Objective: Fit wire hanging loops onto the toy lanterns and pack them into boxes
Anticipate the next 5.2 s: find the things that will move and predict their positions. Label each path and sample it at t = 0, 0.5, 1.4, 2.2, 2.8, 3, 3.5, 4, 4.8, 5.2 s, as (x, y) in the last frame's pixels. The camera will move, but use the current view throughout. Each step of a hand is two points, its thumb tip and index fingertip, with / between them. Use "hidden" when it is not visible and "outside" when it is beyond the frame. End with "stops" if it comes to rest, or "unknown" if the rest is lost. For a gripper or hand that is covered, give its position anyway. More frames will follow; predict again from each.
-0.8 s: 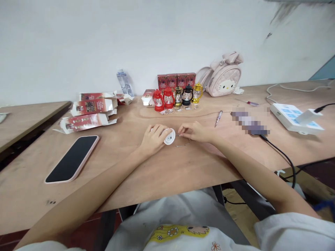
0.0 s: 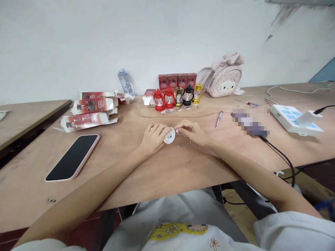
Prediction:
white toy lantern: (168, 135) (167, 135) (168, 134) (168, 134) (167, 134) (167, 135) (160, 129) (155, 124) stops
thin wire hanging loop: (182, 145) (182, 145) (182, 145) (182, 145) (182, 145) (182, 145) (182, 145) (182, 145) (178, 126) (177, 127)
left hand: (169, 135)/(171, 130) (170, 134)/(170, 129) (170, 134)/(170, 129) (170, 134)/(170, 128) (171, 134)/(170, 129) (170, 135)/(171, 131) (165, 131)/(161, 120) (152, 116)/(151, 118) (155, 119)/(157, 119) (151, 117)/(154, 118)
right hand: (178, 130)/(173, 131) (176, 133)/(174, 130) (173, 133)/(172, 133) (173, 138)/(170, 142) (173, 137)/(172, 139) (172, 138)/(172, 140) (179, 134)/(177, 130) (179, 129)/(175, 128) (178, 125)/(182, 127) (174, 135)/(175, 137)

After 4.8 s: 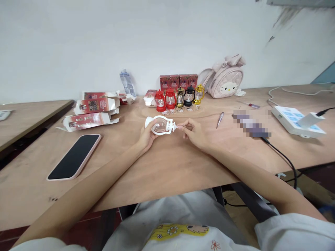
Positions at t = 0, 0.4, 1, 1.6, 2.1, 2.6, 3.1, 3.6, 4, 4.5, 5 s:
white toy lantern: (160, 126) (159, 124) (162, 126) (162, 125) (162, 126) (160, 124) (164, 126) (167, 130) (167, 130) (166, 129) (164, 129)
thin wire hanging loop: (179, 127) (178, 128) (178, 129) (177, 128) (177, 129) (175, 127) (180, 129) (182, 133) stops
left hand: (156, 120)/(158, 120) (153, 117)/(156, 119) (157, 120)/(161, 120) (156, 119)/(160, 120) (156, 119)/(161, 120) (155, 119)/(158, 119) (159, 120)/(162, 121) (165, 123)/(164, 124) (165, 123)/(163, 124) (164, 126)/(157, 125) (161, 122)/(159, 121)
right hand: (179, 125)/(183, 128) (175, 135)/(176, 137) (175, 134)/(180, 134) (174, 134)/(180, 133) (174, 135)/(177, 134) (176, 131)/(177, 130) (180, 125)/(176, 128) (182, 126)/(177, 129) (183, 127)/(177, 129) (182, 127)/(180, 130) (181, 125)/(183, 130)

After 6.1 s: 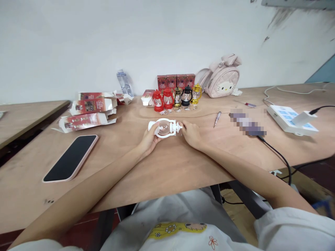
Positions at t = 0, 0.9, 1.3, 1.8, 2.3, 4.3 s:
white toy lantern: (164, 128) (159, 125) (163, 124) (185, 127) (199, 121) (199, 119)
thin wire hanging loop: (180, 131) (173, 124) (180, 123) hidden hidden hidden
red lantern box: (85, 121) (85, 121) (85, 121) (85, 121) (85, 121) (135, 116)
left hand: (159, 122)/(162, 122) (156, 121)/(154, 120) (155, 120)/(159, 120) (161, 127)/(159, 124) (133, 125)/(123, 121) (113, 99)/(104, 96)
right hand: (180, 124)/(180, 129) (171, 139)/(165, 135) (171, 130)/(177, 125) (189, 112)/(195, 110) (195, 108)/(203, 104) (172, 137)/(172, 117)

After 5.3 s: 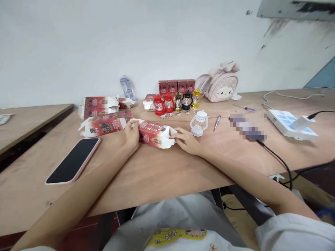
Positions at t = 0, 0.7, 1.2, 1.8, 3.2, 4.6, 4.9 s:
red lantern box: (152, 133) (157, 130) (155, 132) (156, 130) (159, 128) (148, 132) (147, 134)
left hand: (138, 122)/(137, 123) (168, 138)/(157, 118) (169, 144)/(168, 124) (165, 138)/(165, 124) (162, 144)/(170, 135) (157, 141)/(157, 139) (160, 144)/(160, 141)
right hand: (176, 138)/(169, 140) (175, 136)/(171, 128) (175, 138)/(167, 131) (173, 139)/(168, 129) (174, 135)/(165, 135) (172, 138)/(162, 132) (165, 145)/(163, 139)

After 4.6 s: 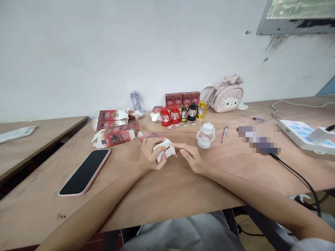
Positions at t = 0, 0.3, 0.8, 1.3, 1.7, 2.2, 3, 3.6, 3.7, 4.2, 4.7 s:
white toy lantern: (206, 135) (206, 135) (206, 135) (206, 135) (206, 135) (206, 135) (206, 135) (202, 136) (200, 135) (170, 127) (166, 125)
red lantern box: (157, 145) (156, 147) (155, 146) (156, 146) (164, 148) (171, 144) (170, 146) (170, 144) (171, 144) (171, 145) (169, 142)
left hand: (164, 153)/(165, 151) (168, 157)/(167, 154) (169, 159)/(172, 155) (174, 163)/(173, 157) (179, 176)/(178, 170) (171, 147)/(164, 127) (169, 149)/(158, 138) (173, 150)/(159, 132) (173, 150)/(159, 132) (174, 151)/(160, 133) (174, 150)/(160, 135)
right hand: (180, 151)/(170, 145) (173, 157)/(171, 152) (172, 158)/(176, 154) (171, 157)/(176, 150) (179, 147)/(169, 136) (170, 160)/(175, 134) (178, 148)/(175, 140) (197, 133)/(198, 124) (197, 132)/(198, 125) (161, 116)/(168, 111) (158, 118)/(165, 109)

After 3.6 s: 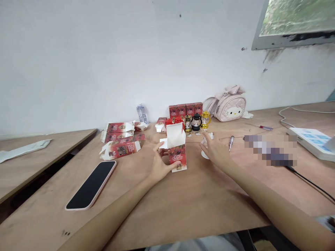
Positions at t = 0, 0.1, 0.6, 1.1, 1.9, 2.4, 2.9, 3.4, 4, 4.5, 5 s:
white toy lantern: (207, 146) (206, 145) (175, 138) (171, 136) (174, 142) hidden hidden hidden hidden hidden hidden
left hand: (178, 161)/(164, 143) (179, 161)/(164, 143) (180, 162)/(165, 144) (180, 161)/(165, 146) (180, 162)/(165, 144) (182, 163)/(170, 140) (180, 162)/(173, 143) (180, 162)/(163, 139) stops
right hand: (202, 143)/(203, 134) (202, 143)/(203, 135) (166, 129)/(172, 123) (164, 130)/(170, 121) (165, 138)/(170, 136) (176, 133)/(172, 138) (173, 143)/(164, 118) (170, 150)/(162, 137) (167, 145)/(159, 140) (164, 136)/(167, 142) (163, 135)/(167, 141)

